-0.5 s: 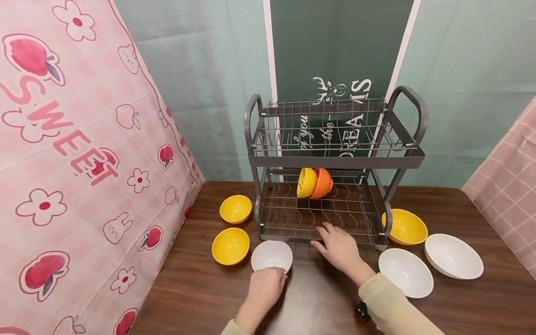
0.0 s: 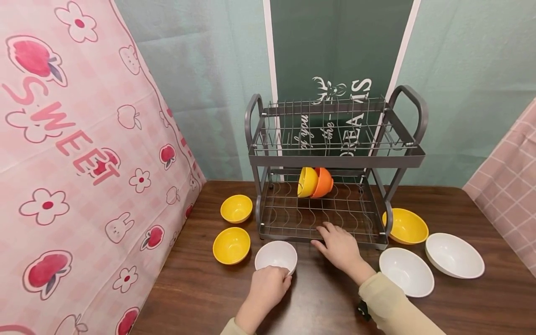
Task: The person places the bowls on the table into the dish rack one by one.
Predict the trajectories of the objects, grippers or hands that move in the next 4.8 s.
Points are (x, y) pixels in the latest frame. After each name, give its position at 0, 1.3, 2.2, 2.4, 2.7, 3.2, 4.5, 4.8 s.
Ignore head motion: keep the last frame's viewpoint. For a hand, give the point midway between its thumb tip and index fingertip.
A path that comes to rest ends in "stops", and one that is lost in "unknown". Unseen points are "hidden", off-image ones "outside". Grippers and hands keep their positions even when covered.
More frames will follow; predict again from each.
white bowl: (276, 257) (290, 237) (307, 234) (310, 231) (312, 225) (325, 215) (348, 192) (346, 193)
left hand: (292, 285) (311, 262) (323, 267) (324, 264) (324, 254) (308, 237) (299, 239) (299, 240)
right hand: (321, 238) (317, 232) (323, 241) (325, 240) (328, 232) (341, 219) (361, 194) (358, 193)

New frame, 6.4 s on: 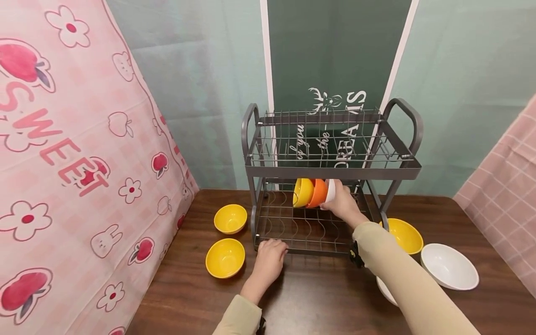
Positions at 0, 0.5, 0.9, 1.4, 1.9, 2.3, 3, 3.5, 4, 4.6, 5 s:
white bowl: (385, 291) (385, 291) (385, 291) (385, 291) (385, 291) (385, 291) (385, 291) (385, 291) (403, 281) (391, 284) (354, 284)
left hand: (293, 253) (293, 252) (293, 252) (293, 252) (293, 252) (293, 252) (293, 253) (294, 253) (294, 252) (299, 250) (317, 273)
right hand: (333, 194) (333, 192) (333, 193) (333, 194) (333, 193) (333, 192) (342, 198) (389, 259) (391, 299) (380, 309) (349, 315)

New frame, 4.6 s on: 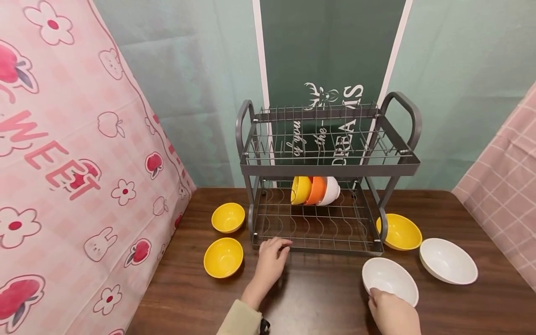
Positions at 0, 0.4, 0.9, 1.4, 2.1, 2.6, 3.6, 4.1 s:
white bowl: (390, 282) (353, 282) (336, 284) (332, 276) (326, 264) (326, 262) (331, 234) (345, 214)
left hand: (297, 248) (316, 272) (321, 279) (316, 277) (315, 269) (316, 265) (305, 242) (297, 247)
right hand: (379, 307) (348, 313) (334, 319) (329, 304) (345, 276) (340, 274) (345, 240) (357, 218)

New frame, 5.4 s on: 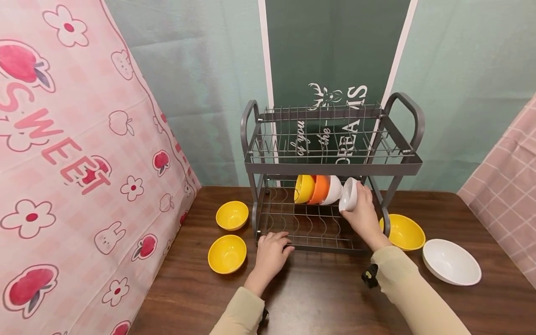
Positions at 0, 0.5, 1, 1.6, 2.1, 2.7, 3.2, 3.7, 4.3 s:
right hand: (358, 197) (354, 193) (349, 189) (348, 189) (348, 189) (349, 189) (352, 190) (352, 195) (363, 208)

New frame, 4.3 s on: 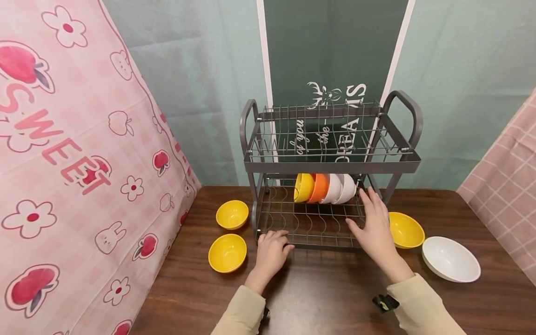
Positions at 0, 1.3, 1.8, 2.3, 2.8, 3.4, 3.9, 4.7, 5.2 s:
white bowl: (451, 259) (451, 259) (451, 259) (451, 258) (456, 260) (453, 247) (432, 233) (364, 226) (334, 237)
left hand: (297, 249) (297, 249) (297, 249) (297, 249) (298, 249) (297, 249) (298, 241) (312, 240) (314, 242)
right hand: (363, 206) (433, 242) (442, 259) (442, 273) (446, 274) (442, 263) (418, 250) (359, 247) (331, 259)

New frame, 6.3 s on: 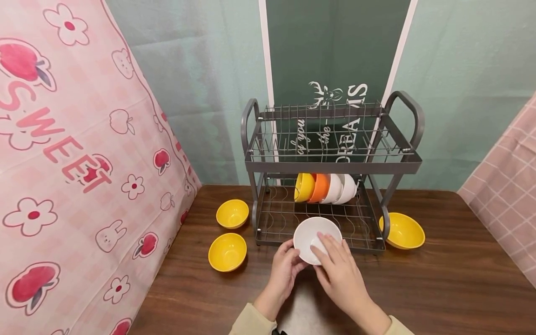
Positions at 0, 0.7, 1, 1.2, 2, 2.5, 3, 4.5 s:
white bowl: (317, 240) (315, 240) (313, 239) (309, 237) (301, 223) (300, 221) (295, 217) (288, 216)
left hand: (306, 249) (308, 252) (307, 250) (303, 248) (286, 241) (284, 244) stops
right hand: (320, 260) (329, 248) (325, 245) (321, 242) (311, 227) (308, 225) (301, 217) (294, 219)

